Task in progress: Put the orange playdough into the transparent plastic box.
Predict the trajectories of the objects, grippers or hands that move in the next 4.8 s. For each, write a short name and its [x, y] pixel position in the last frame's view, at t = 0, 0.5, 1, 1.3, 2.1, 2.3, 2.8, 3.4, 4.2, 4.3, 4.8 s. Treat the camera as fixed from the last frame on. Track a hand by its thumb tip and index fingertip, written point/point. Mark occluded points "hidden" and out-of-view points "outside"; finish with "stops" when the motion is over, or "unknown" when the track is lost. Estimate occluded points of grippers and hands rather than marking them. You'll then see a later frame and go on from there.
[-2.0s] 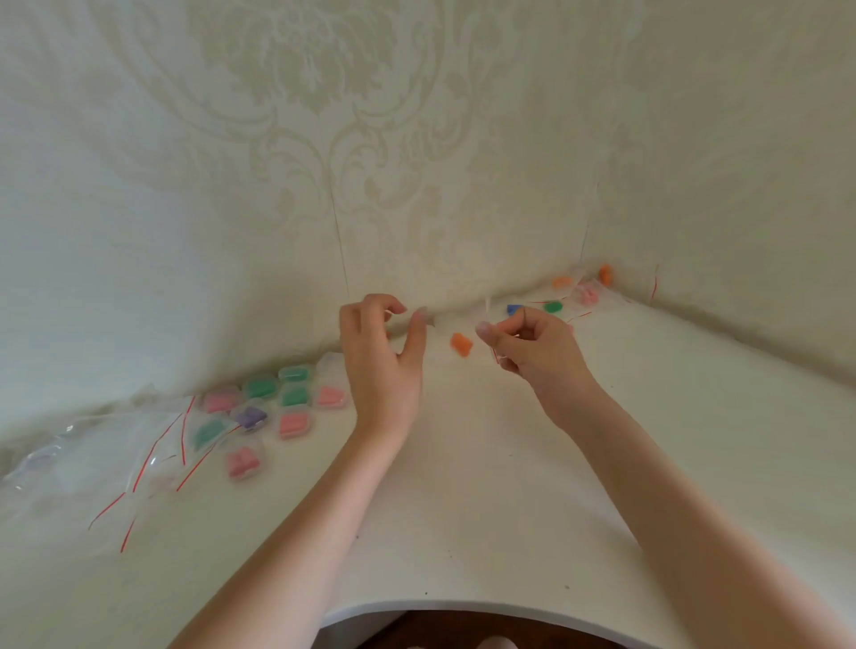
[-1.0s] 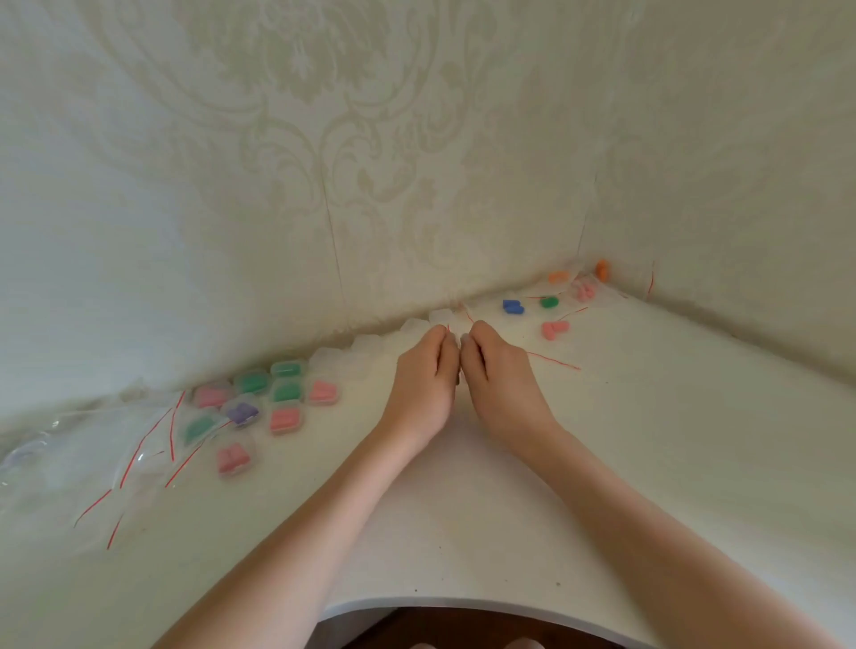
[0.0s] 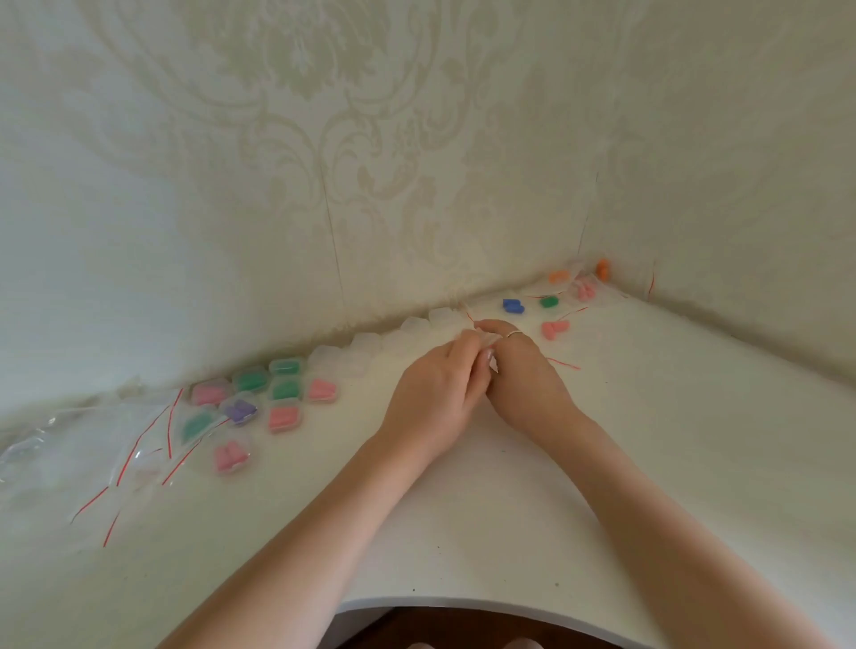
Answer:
orange playdough pieces: hidden [453, 328] [466, 336] [462, 343] [459, 344] [460, 347] [458, 344] [463, 323] hidden hidden hidden
small clear zip bag: [490, 344] [479, 338] [480, 344] [479, 347] [470, 352] [471, 353] [469, 350] [416, 333] [132, 413] [138, 412] hidden
left hand: [485, 351]/[476, 360] [443, 331]/[445, 333] [453, 338]/[452, 346] [451, 343]/[444, 351] [444, 354]/[444, 352] [443, 354]/[442, 356] [446, 348]/[446, 353] [350, 330]/[358, 329] [117, 430]/[101, 432] [129, 445]/[99, 428] [270, 353]/[285, 333]
right hand: [482, 360]/[466, 352] [462, 336]/[451, 324] [458, 334]/[454, 339] [456, 344]/[450, 346] [451, 350]/[444, 355] [449, 351]/[447, 358] [449, 345]/[441, 345] [464, 319]/[446, 330] [366, 365]/[341, 361] [363, 369]/[338, 367] [408, 334]/[381, 349]

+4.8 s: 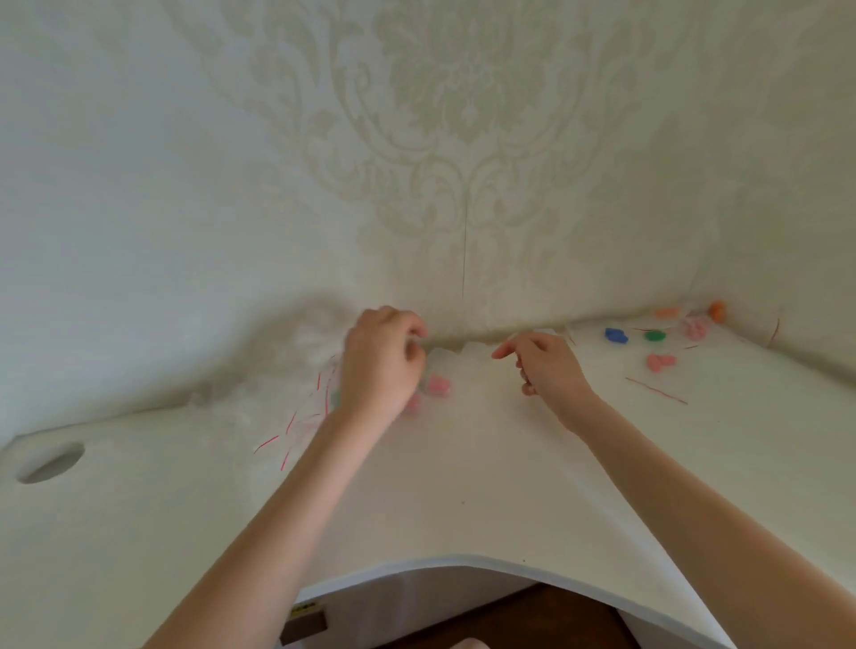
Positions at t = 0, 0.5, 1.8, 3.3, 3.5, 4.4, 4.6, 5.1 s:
orange playdough pieces: hidden hidden hidden hidden [548, 337] [529, 359] [521, 357] [514, 366]
small transparent plastic box: hidden hidden [515, 351] [483, 327] [486, 329] [517, 350] stops
left hand: [409, 345]/[422, 331] [448, 364]/[454, 341] [519, 378]/[518, 334] [489, 330]/[490, 315] [491, 329]/[489, 316] [509, 352]/[508, 345] [504, 352]/[503, 346] [512, 357]/[515, 350]
right hand: [520, 346]/[495, 356] [548, 346]/[523, 342] [523, 329]/[506, 354] [541, 356]/[520, 340] [537, 336]/[541, 334] [512, 359]/[521, 361] [507, 350]/[523, 349] [514, 340]/[523, 344]

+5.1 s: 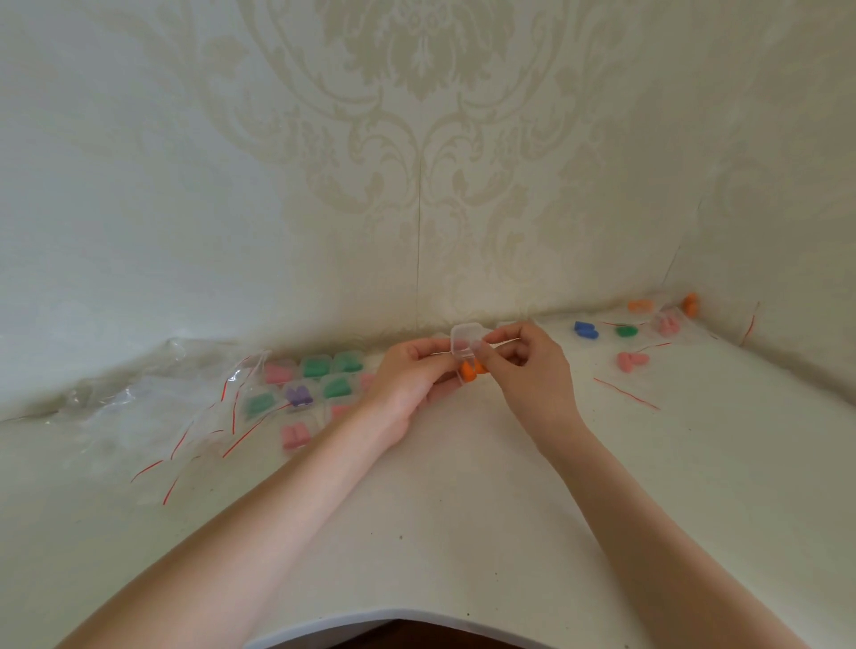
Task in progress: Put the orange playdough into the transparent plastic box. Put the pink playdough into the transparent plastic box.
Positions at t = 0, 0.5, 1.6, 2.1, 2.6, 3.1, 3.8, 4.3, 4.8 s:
orange playdough pieces: [471, 369] [474, 373] [444, 332] [310, 368] stops
small transparent plastic box: [469, 353] [474, 360] [441, 330] [310, 365] stops
pink playdough pieces: [631, 361] [631, 361] [631, 361] [631, 361] [602, 336] [568, 306] [480, 315] hidden hidden
small clear zip bag: [629, 376] [629, 376] [629, 376] [629, 376] [604, 347] [575, 314] [500, 329] [472, 355] [467, 352]
left hand: [471, 356]/[475, 349] [473, 361]/[480, 354] [438, 315]/[446, 322] [314, 352]/[312, 349] [426, 345]/[429, 347] [509, 379]/[499, 353] [429, 317]/[418, 311] [473, 341]/[472, 348] [456, 339]/[460, 369]
right hand: [473, 338]/[483, 342] [482, 346]/[496, 327] [482, 337]/[476, 315] [497, 347]/[486, 330] [580, 356]/[580, 319] [591, 293]/[587, 291] [520, 323]/[526, 332] [465, 360]/[484, 368] [470, 341]/[475, 371]

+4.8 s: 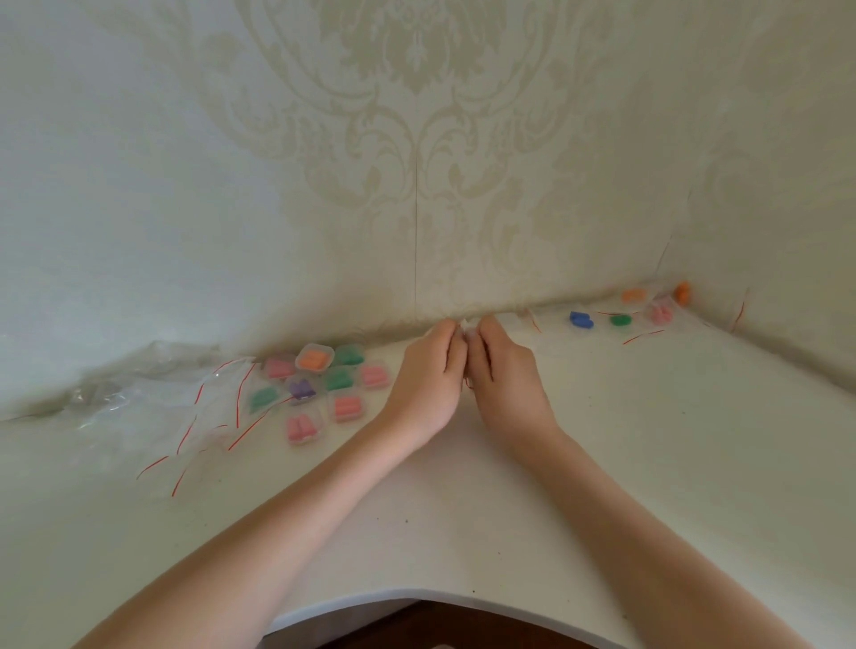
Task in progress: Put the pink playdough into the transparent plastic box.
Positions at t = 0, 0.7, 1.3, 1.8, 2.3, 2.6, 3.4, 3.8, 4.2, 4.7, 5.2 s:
pink playdough pieces: hidden hidden [457, 324] [445, 345] [438, 347] [445, 353] [454, 365] hidden hidden hidden hidden
small clear zip bag: [467, 341] [481, 338] [483, 335] [471, 349] [454, 353] [450, 355] [291, 366] [170, 415] hidden hidden hidden
left hand: [455, 329]/[459, 359] [473, 331]/[455, 351] [441, 314]/[445, 316] [429, 319]/[423, 313] [402, 339]/[402, 328] [395, 334]/[396, 330] [211, 331]/[257, 314] [116, 410]/[160, 394] [226, 408]/[244, 370] [321, 358]/[339, 344] [479, 364]/[487, 333]
right hand: [469, 331]/[475, 360] [485, 351]/[474, 359] [462, 330]/[458, 292] [441, 348]/[442, 344] [441, 347]/[441, 347] [440, 353]/[439, 360] [460, 360]/[431, 368] [441, 377]/[413, 392] [445, 381]/[417, 393] [506, 379]/[475, 377] [548, 341]/[535, 354]

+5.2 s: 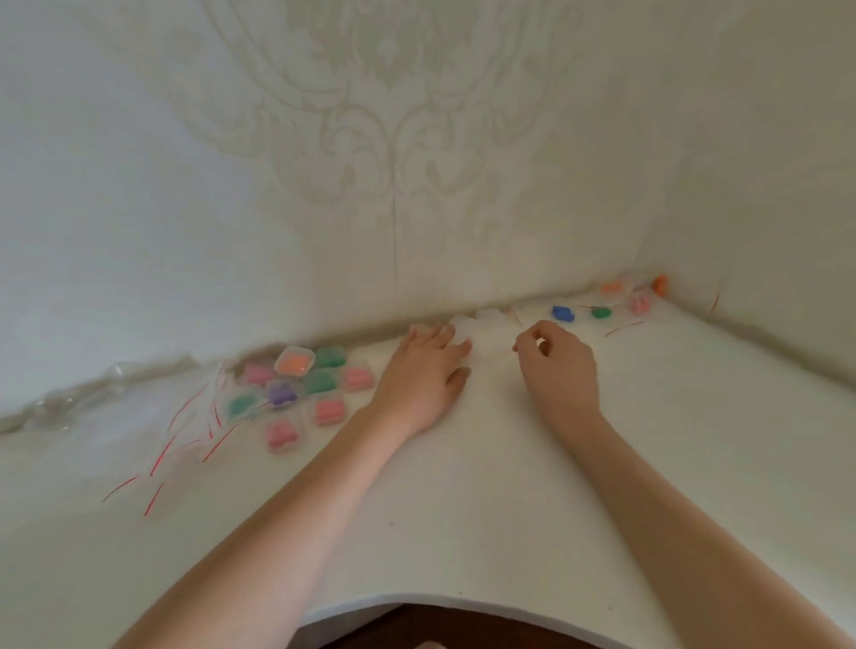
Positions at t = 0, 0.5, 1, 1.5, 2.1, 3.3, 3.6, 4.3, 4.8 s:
pink playdough pieces: hidden hidden [525, 358] [526, 363] hidden [489, 346] [482, 343] [481, 350] [477, 354]
small transparent plastic box: hidden [475, 362] [473, 336] [473, 337] [501, 353] [486, 354] [482, 353] stops
left hand: [464, 361]/[470, 330] [462, 368]/[468, 350] [472, 327]/[490, 334] [474, 327]/[486, 327] [491, 351]/[502, 344] [481, 344]/[498, 351] [484, 347]/[496, 346] [480, 356]/[497, 346] [478, 349]/[486, 339]
right hand: [531, 336]/[518, 350] [464, 364]/[473, 339] [473, 350]/[476, 314] [474, 344]/[473, 321] [525, 326]/[507, 315] [483, 350]/[491, 342] [490, 340]/[479, 330] [489, 346]/[489, 344] [484, 350]/[480, 354]

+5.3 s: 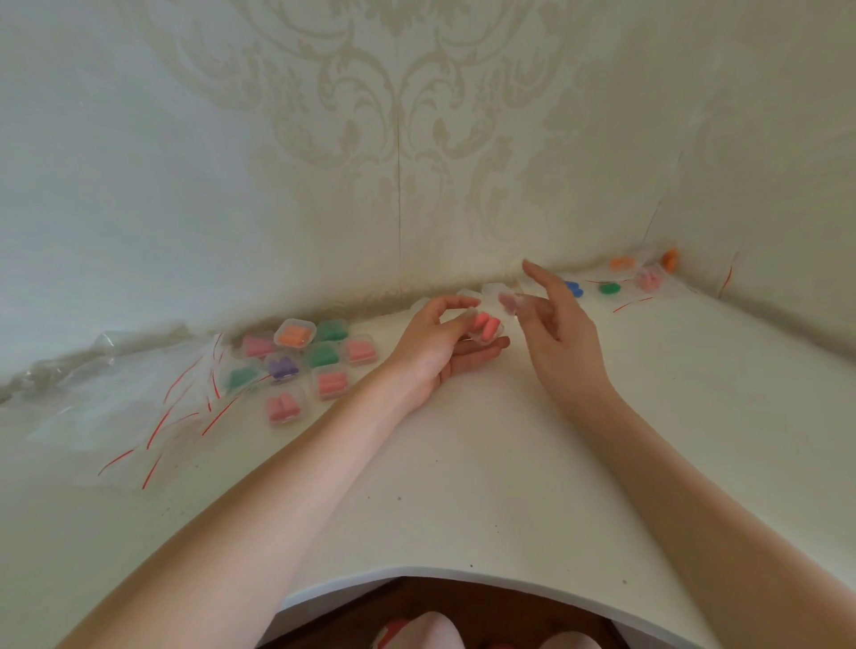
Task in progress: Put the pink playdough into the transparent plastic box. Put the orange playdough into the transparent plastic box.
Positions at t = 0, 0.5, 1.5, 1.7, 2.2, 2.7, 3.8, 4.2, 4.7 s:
pink playdough pieces: [484, 325] [480, 327] hidden hidden [355, 318] stops
small transparent plastic box: [491, 318] [480, 327] hidden hidden [356, 318] stops
zip bag with orange playdough: [621, 262] [621, 262] [621, 262] [621, 262] [621, 262] [628, 262] [507, 337] [520, 341] [526, 324]
left hand: [479, 309]/[482, 306] [474, 320]/[474, 306] [367, 303]/[391, 301] [370, 318]/[402, 310] [424, 317]/[455, 307] [447, 306]/[474, 302] [492, 308]/[496, 339] [503, 328]/[493, 351] [523, 318]/[503, 332]
right hand: [518, 299]/[515, 264] [510, 326]/[483, 307] [541, 322]/[511, 319] [565, 318]/[534, 308] [622, 301]/[613, 260] [619, 274]/[613, 274] [505, 316]/[516, 334] [538, 319]/[544, 324] [526, 327]/[516, 341]

